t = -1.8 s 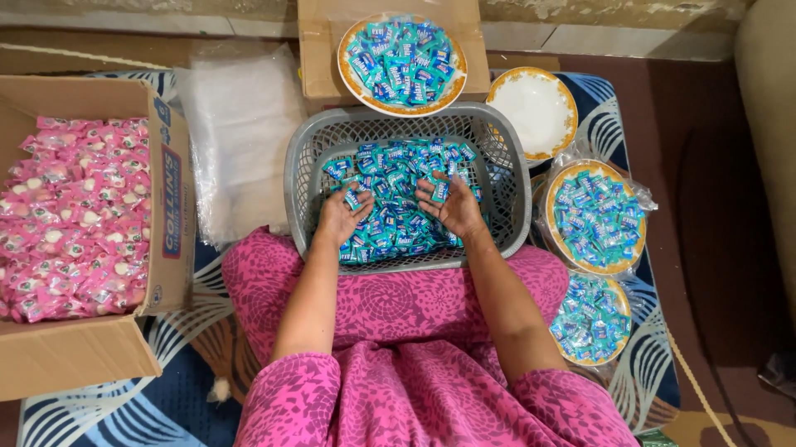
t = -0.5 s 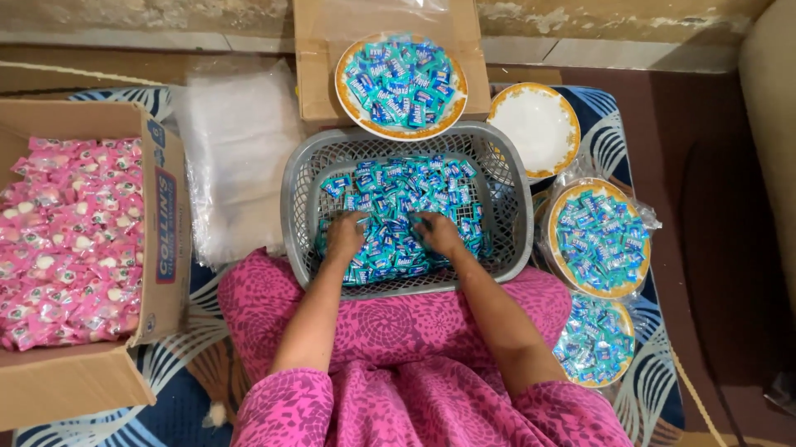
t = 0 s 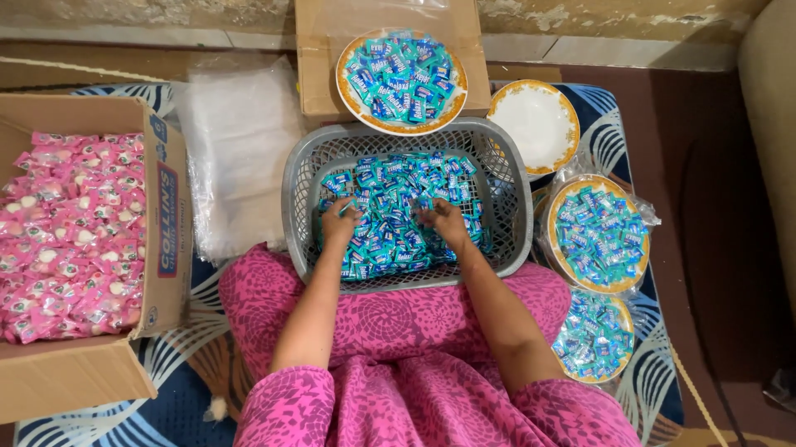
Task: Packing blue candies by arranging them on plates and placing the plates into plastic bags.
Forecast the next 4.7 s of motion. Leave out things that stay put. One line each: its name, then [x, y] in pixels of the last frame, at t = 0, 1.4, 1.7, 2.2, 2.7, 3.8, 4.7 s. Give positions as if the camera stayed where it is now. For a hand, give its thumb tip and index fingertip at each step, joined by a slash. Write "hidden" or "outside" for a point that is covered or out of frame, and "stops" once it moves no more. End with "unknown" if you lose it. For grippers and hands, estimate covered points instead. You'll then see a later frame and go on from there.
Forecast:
handful of blue candies: hidden [358, 218] [350, 214] [330, 207] [363, 80] hidden hidden
handful of blue candies: hidden [424, 220] [432, 209] [441, 203] [455, 109] hidden hidden
handful of blue candies: hidden hidden hidden hidden hidden [414, 214] [429, 199]
left hand: [353, 207]/[353, 198] [366, 222]/[371, 214] [365, 212]/[363, 207] [330, 210]/[324, 194] [364, 85]/[352, 62] [375, 218]/[386, 204] [360, 202]/[358, 195]
right hand: [423, 210]/[422, 203] [416, 221]/[412, 214] [419, 206]/[422, 203] [452, 190]/[441, 191] [477, 101]/[476, 85] [411, 222]/[406, 206] [441, 197]/[434, 189]

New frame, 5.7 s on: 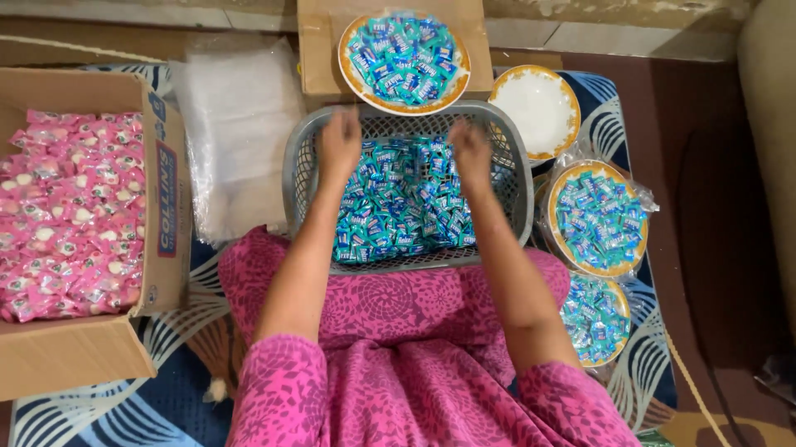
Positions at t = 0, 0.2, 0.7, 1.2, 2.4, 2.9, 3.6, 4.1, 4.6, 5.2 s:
handful of blue candies: hidden hidden [359, 201] [346, 184] hidden hidden hidden hidden hidden hidden
handful of blue candies: hidden hidden [409, 204] [429, 187] hidden hidden hidden hidden hidden hidden
handful of blue candies: hidden hidden hidden hidden hidden [363, 203] [356, 181] [354, 158] hidden hidden
handful of blue candies: hidden hidden hidden hidden hidden [417, 211] [424, 180] [439, 159] hidden hidden
left hand: [355, 118]/[355, 121] [353, 194]/[349, 178] [366, 205]/[370, 202] [332, 170]/[341, 165] [359, 188]/[361, 178] [365, 208]/[367, 199] [329, 162]/[346, 157] [356, 161]/[345, 133] [345, 136]/[341, 130] [358, 208]/[364, 195]
right hand: [454, 135]/[449, 128] [422, 195]/[425, 182] [395, 209]/[395, 196] [418, 180]/[420, 190] [420, 192]/[421, 183] [404, 221]/[407, 212] [462, 161]/[423, 163] [446, 156]/[440, 140] [439, 152]/[442, 144] [416, 207]/[408, 195]

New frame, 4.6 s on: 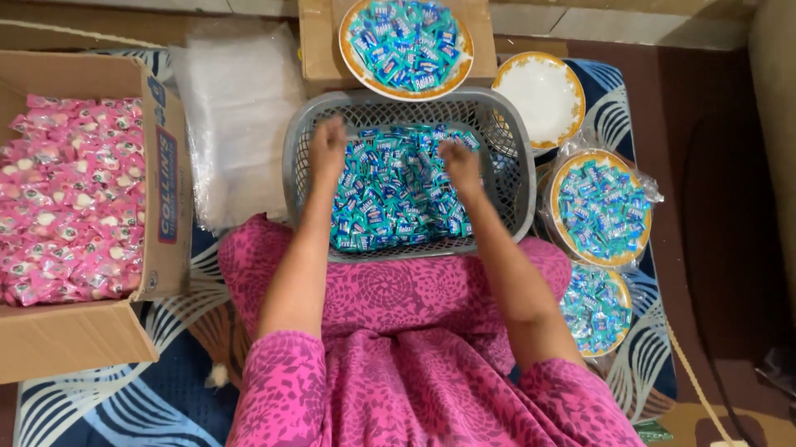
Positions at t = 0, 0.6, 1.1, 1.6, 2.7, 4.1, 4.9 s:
handful of blue candies: hidden [357, 194] [352, 183] [359, 177] hidden hidden hidden
handful of blue candies: hidden [423, 199] [438, 187] [433, 178] hidden hidden hidden
handful of blue candies: hidden hidden hidden hidden hidden [361, 195] [371, 128]
handful of blue candies: hidden hidden hidden hidden hidden [429, 196] [444, 127]
left hand: [345, 128]/[342, 122] [359, 201]/[365, 189] [345, 177]/[342, 171] [343, 163]/[357, 162] [342, 144]/[339, 137] [341, 170]/[353, 172] [365, 119]/[362, 103]
right hand: [440, 144]/[443, 137] [417, 201]/[409, 188] [426, 180]/[420, 179] [458, 158]/[431, 160] [444, 159]/[447, 151] [437, 184]/[434, 167] [461, 116]/[453, 106]

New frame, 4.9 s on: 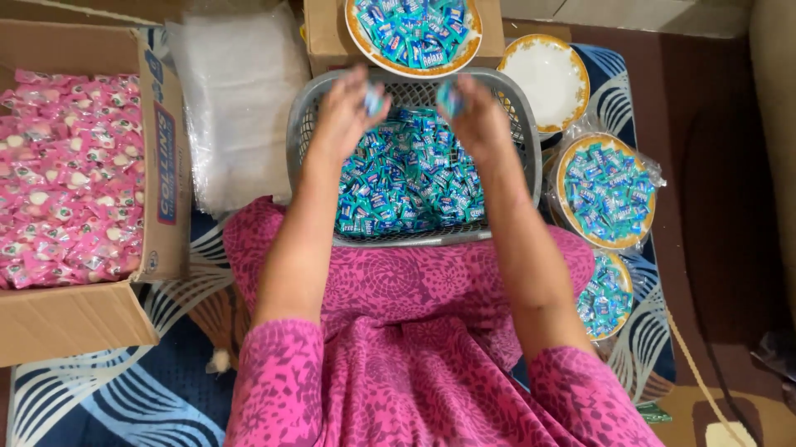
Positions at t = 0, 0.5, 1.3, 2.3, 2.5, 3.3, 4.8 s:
left hand: [366, 89]/[363, 73] [360, 151]/[357, 137] [370, 163]/[375, 158] [352, 147]/[363, 146] [359, 154]/[362, 146] [367, 168]/[372, 160] [361, 166]/[358, 147]
right hand: [466, 86]/[457, 76] [440, 151]/[437, 146] [416, 159]/[414, 157] [449, 141]/[432, 142] [450, 141]/[432, 142] [453, 137]/[433, 142] [417, 173]/[419, 149]

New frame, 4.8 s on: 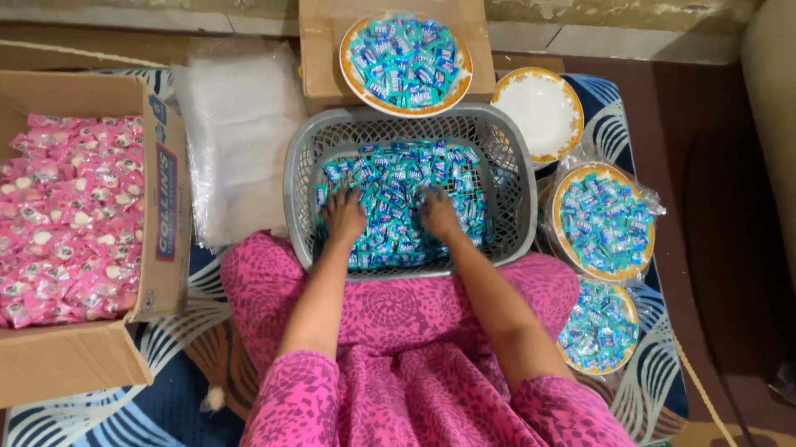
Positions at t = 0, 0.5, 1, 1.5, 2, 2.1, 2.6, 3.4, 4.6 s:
handful of blue candies: hidden [368, 208] [353, 189] [359, 191] hidden hidden hidden hidden hidden
handful of blue candies: hidden [409, 217] [430, 191] [435, 193] hidden hidden hidden hidden hidden
left hand: [362, 205]/[360, 186] [373, 211]/[374, 201] [340, 177]/[353, 172] [356, 191]/[356, 171] [357, 102]/[351, 89] [349, 144]/[347, 138] [370, 209]/[372, 192] [345, 177]/[350, 171] [357, 138]/[354, 128]
right hand: [418, 210]/[420, 186] [401, 226]/[398, 210] [440, 175]/[429, 177] [448, 181]/[437, 172] [458, 124]/[456, 122] [443, 166]/[440, 162] [413, 217]/[406, 199] [461, 167]/[443, 164] [472, 149]/[462, 145]

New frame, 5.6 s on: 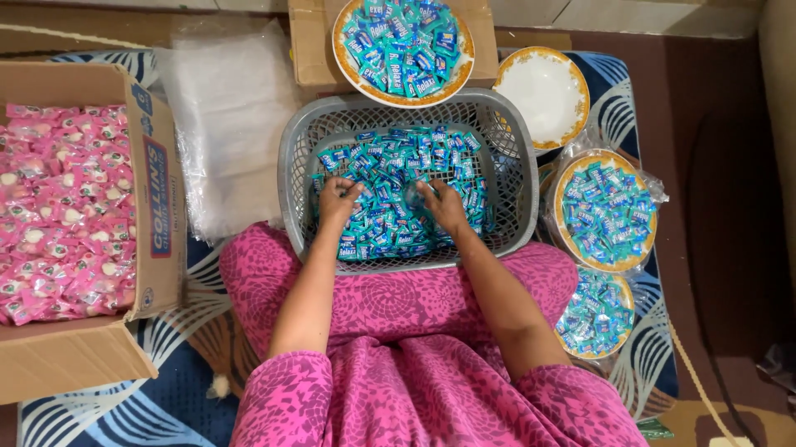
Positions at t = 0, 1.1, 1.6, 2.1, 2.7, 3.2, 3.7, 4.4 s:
handful of blue candies: hidden hidden [358, 196] [335, 184] hidden hidden hidden hidden
handful of blue candies: hidden hidden [419, 195] [440, 179] hidden hidden hidden hidden
handful of blue candies: hidden hidden hidden hidden hidden hidden [351, 189] [331, 176]
handful of blue candies: hidden hidden hidden hidden hidden hidden [425, 187] [445, 175]
left hand: [361, 183]/[351, 183] [352, 181]/[347, 166] [361, 196]/[363, 191] [332, 175]/[333, 174] [345, 112]/[332, 97] [367, 206]/[373, 188] [353, 189]/[360, 182] [334, 180]/[334, 164]
right hand: [417, 184]/[420, 193] [418, 185]/[422, 168] [415, 197]/[412, 187] [439, 183]/[435, 167] [449, 126]/[448, 114] [412, 207]/[405, 191] [411, 186]/[417, 191] [454, 163]/[447, 158]

